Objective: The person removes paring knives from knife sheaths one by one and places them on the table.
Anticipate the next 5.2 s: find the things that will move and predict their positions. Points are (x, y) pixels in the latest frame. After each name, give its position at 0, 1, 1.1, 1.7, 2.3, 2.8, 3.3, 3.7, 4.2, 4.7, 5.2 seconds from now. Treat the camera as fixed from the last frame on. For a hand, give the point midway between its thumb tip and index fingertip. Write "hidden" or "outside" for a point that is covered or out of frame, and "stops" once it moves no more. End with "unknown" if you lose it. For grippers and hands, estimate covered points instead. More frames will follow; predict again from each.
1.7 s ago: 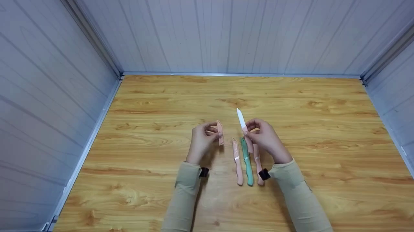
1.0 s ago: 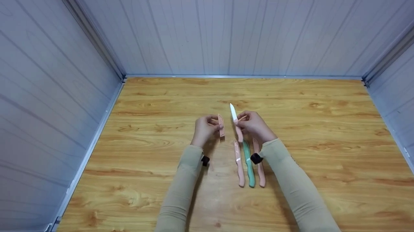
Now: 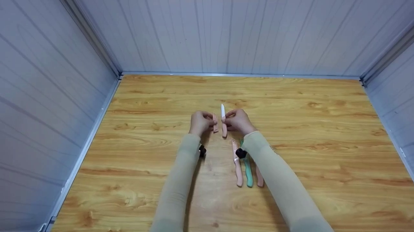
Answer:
left hand: (213, 118) (208, 119) (208, 119) (208, 119) (206, 119) (209, 119) (215, 122) (219, 125) (225, 131) (232, 138) (238, 145)
right hand: (221, 118) (218, 120) (218, 120) (218, 120) (220, 120) (222, 119) (222, 126) (222, 141) (226, 158) (229, 176) (232, 182)

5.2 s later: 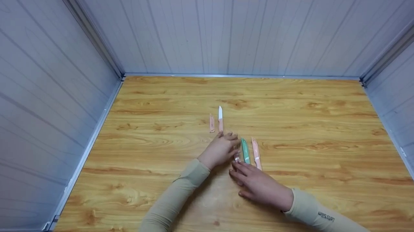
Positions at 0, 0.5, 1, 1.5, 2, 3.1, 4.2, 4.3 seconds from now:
pink paring knife with white blade: (237, 162) (237, 162) (237, 162) (238, 163) (238, 161) (239, 156) (243, 149) (244, 149)
pink knife sheath: (236, 154) (236, 154) (236, 154) (234, 154) (235, 151) (236, 147) (236, 143) (236, 143)
right hand: (232, 181) (233, 178) (233, 177) (233, 175) (234, 174) (236, 169) (245, 162) (245, 161)

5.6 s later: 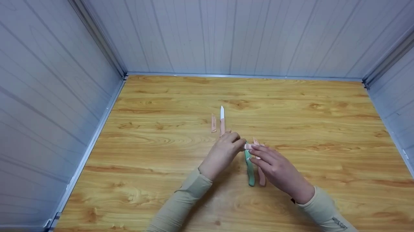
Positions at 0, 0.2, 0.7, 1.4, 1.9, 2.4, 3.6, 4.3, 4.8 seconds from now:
pink paring knife with white blade: (251, 147) (251, 146) (253, 146) (253, 141) (254, 138) (254, 135) stops
pink knife sheath: (244, 146) (244, 146) (246, 147) (247, 142) (247, 138) (248, 136) stops
left hand: (243, 146) (244, 145) (247, 146) (248, 140) (249, 136) (249, 133) stops
right hand: (252, 160) (251, 159) (251, 150) (253, 141) (253, 137) (253, 133) (253, 130) stops

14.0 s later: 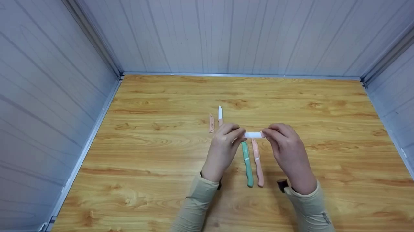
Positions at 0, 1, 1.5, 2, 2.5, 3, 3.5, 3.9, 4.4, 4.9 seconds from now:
left hand: (245, 133) (244, 133) (240, 132) (239, 132) (239, 131) (240, 132) (239, 131) (239, 131) (239, 136) (235, 132)
right hand: (262, 133) (262, 132) (265, 132) (267, 131) (268, 131) (267, 131) (265, 132) (259, 132) (255, 133) (253, 135)

